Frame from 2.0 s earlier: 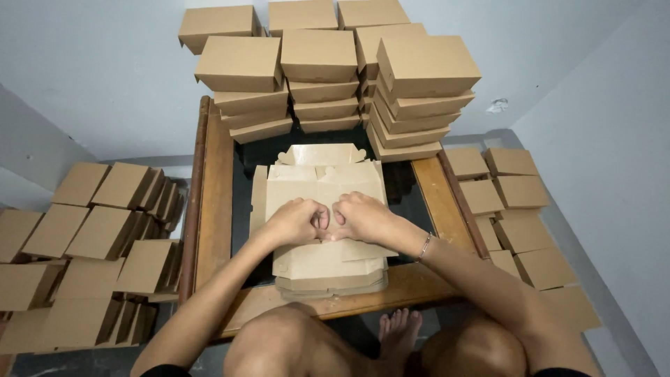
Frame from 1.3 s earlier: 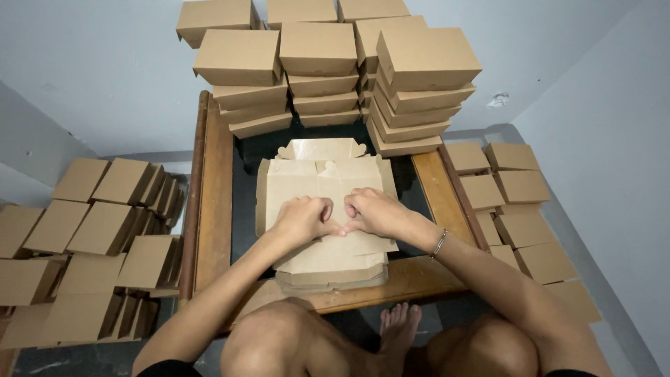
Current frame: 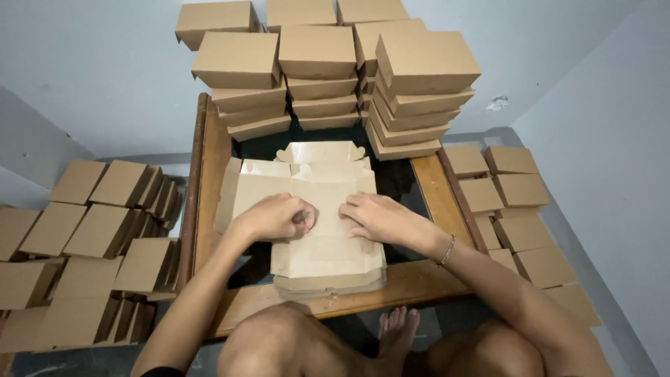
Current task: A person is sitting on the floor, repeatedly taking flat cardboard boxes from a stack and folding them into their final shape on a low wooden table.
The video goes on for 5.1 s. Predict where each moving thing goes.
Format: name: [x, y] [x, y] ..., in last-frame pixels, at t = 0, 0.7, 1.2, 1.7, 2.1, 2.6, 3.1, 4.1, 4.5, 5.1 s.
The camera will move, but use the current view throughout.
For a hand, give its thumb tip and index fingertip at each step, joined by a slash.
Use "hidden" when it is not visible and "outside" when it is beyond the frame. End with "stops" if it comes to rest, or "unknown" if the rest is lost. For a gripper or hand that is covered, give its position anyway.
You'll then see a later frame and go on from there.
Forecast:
left hand: [304, 233]/[305, 233] [328, 267]/[332, 228] [334, 224]/[333, 231] [323, 229]/[328, 216] [322, 232]/[324, 213] [315, 227]/[316, 219] [306, 234]/[306, 220] [354, 229]/[348, 205] [335, 219]/[327, 215] [334, 222]/[328, 224]
right hand: [348, 239]/[347, 218] [357, 262]/[357, 227] [360, 225]/[363, 226] [353, 236]/[356, 216] [326, 244]/[335, 215] [326, 243]/[337, 217] [311, 241]/[336, 216] [356, 227]/[365, 213] [347, 247]/[354, 216] [348, 220]/[357, 211]

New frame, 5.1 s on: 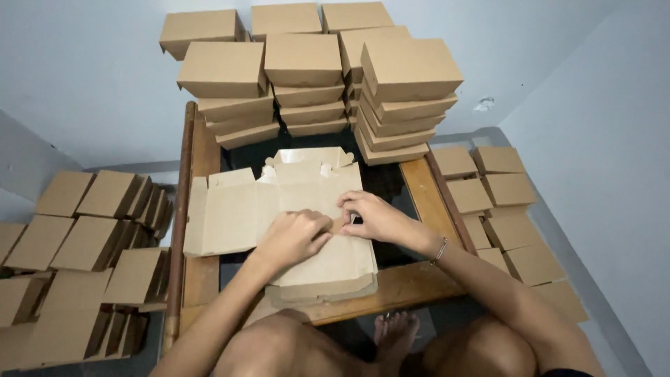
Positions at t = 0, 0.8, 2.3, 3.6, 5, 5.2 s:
flat brown cardboard box blank: [275, 213] [272, 212] [273, 210] [272, 212] [293, 187] [293, 171]
left hand: [327, 235]/[321, 237] [325, 236]/[323, 237] [324, 237]/[321, 238] [323, 238]/[320, 239] [311, 191]/[324, 194] [330, 228]/[351, 194]
right hand: [341, 233]/[350, 223] [340, 239]/[346, 221] [338, 237]/[345, 221] [332, 234]/[344, 223] [303, 255]/[312, 192] [313, 224]/[316, 189]

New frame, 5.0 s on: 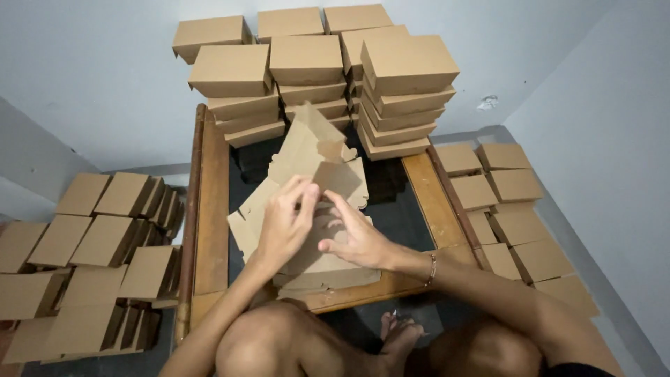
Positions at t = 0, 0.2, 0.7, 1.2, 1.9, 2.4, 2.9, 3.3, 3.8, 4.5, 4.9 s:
flat brown cardboard box blank: [295, 183] [295, 168] [345, 178] [373, 221] [375, 217] [373, 219] stops
left hand: [313, 186]/[325, 190] [329, 218]/[349, 188] [287, 279]/[280, 245] [325, 276]/[330, 223] [325, 277]/[324, 243] [315, 242]/[307, 250] [306, 243]/[294, 246] [309, 243]/[301, 233] [314, 246]/[305, 220] [308, 251]/[309, 212] [315, 258]/[312, 227]
right hand: [306, 249]/[315, 190] [316, 220]/[318, 187] [377, 157]/[381, 117] [348, 189]/[349, 191] [346, 231]/[341, 223] [333, 260]/[327, 251] [331, 260]/[318, 254] [325, 261]/[314, 253] [327, 265]/[312, 257] [332, 263]/[325, 254] [338, 272]/[323, 249]

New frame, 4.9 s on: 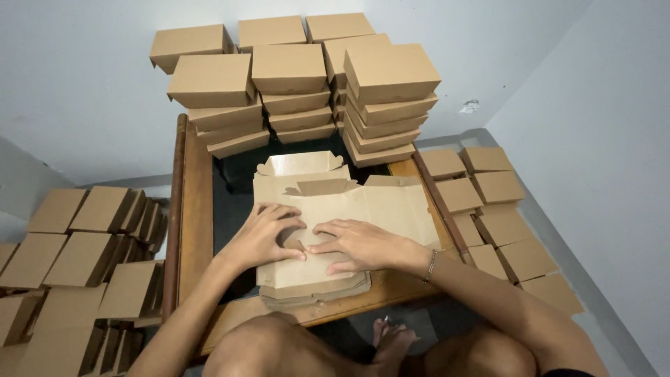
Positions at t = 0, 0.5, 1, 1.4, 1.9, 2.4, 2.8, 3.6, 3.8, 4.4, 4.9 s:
flat brown cardboard box blank: [359, 223] [359, 220] [350, 217] [350, 214] [350, 214] [350, 217] [350, 219] [352, 216] [352, 218] [345, 213] [335, 219]
left hand: [305, 262]/[301, 231] [301, 249]/[289, 248] [304, 251]/[290, 250] [312, 264]/[305, 246] [303, 238]/[302, 241] [307, 241]/[307, 232] [306, 247]/[304, 242] [321, 247]/[314, 229] [337, 244]/[324, 220] [340, 237]/[332, 229] [327, 250]/[321, 245]
right hand: [329, 275]/[313, 253] [333, 270]/[321, 235] [332, 270]/[316, 234] [328, 261]/[322, 243] [329, 241]/[335, 232] [315, 250]/[319, 223] [316, 253]/[318, 230] [343, 247]/[341, 222] [345, 246]/[341, 221] [354, 264]/[345, 225] [337, 265]/[332, 250]

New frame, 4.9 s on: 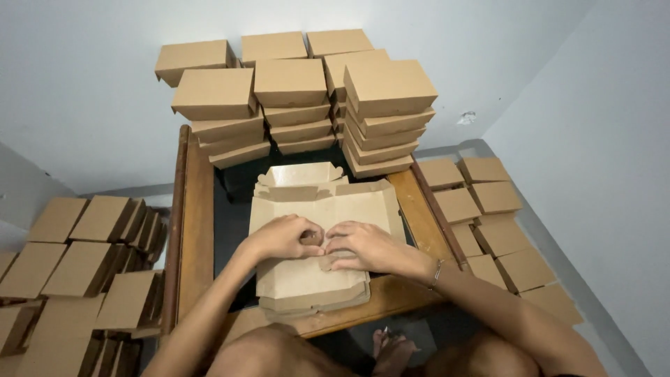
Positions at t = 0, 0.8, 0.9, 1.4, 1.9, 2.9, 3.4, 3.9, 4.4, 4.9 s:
flat brown cardboard box blank: [329, 225] [330, 227] [330, 227] [331, 225] [330, 221] [329, 225] [325, 218] [292, 219] [292, 222] [280, 218]
left hand: [320, 256]/[314, 250] [325, 260]/[319, 252] [325, 256]/[320, 250] [324, 249]/[322, 242] [323, 253]/[322, 239] [326, 256]/[323, 241] [336, 249]/[327, 235] [310, 248]/[305, 243] [332, 248]/[325, 248] [307, 241]/[305, 250]
right hand: [330, 271]/[326, 255] [333, 258]/[336, 240] [330, 259]/[336, 239] [328, 257]/[336, 237] [338, 256]/[341, 238] [342, 256]/[347, 239] [346, 252]/[345, 236] [343, 266]/[333, 234] [333, 254]/[333, 242] [342, 247]/[348, 238]

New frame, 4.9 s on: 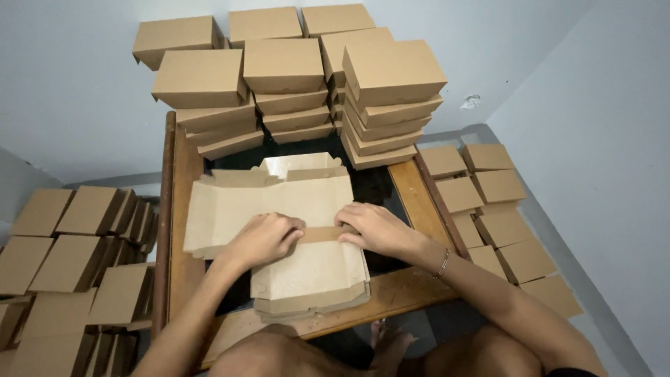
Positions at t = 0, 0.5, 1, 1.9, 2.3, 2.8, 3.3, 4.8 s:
left hand: [300, 234]/[297, 244] [295, 229]/[294, 228] [297, 232]/[295, 224] [294, 236]/[295, 226] [295, 239]/[294, 226] [292, 235]/[291, 230] [296, 235]/[293, 229] [327, 247]/[317, 246]
right hand: [337, 241]/[343, 230] [335, 252]/[341, 240] [325, 251]/[336, 239] [340, 247]/[343, 242] [339, 253]/[342, 241] [316, 262]/[312, 242] [348, 248]/[337, 237] [334, 244]/[341, 233]

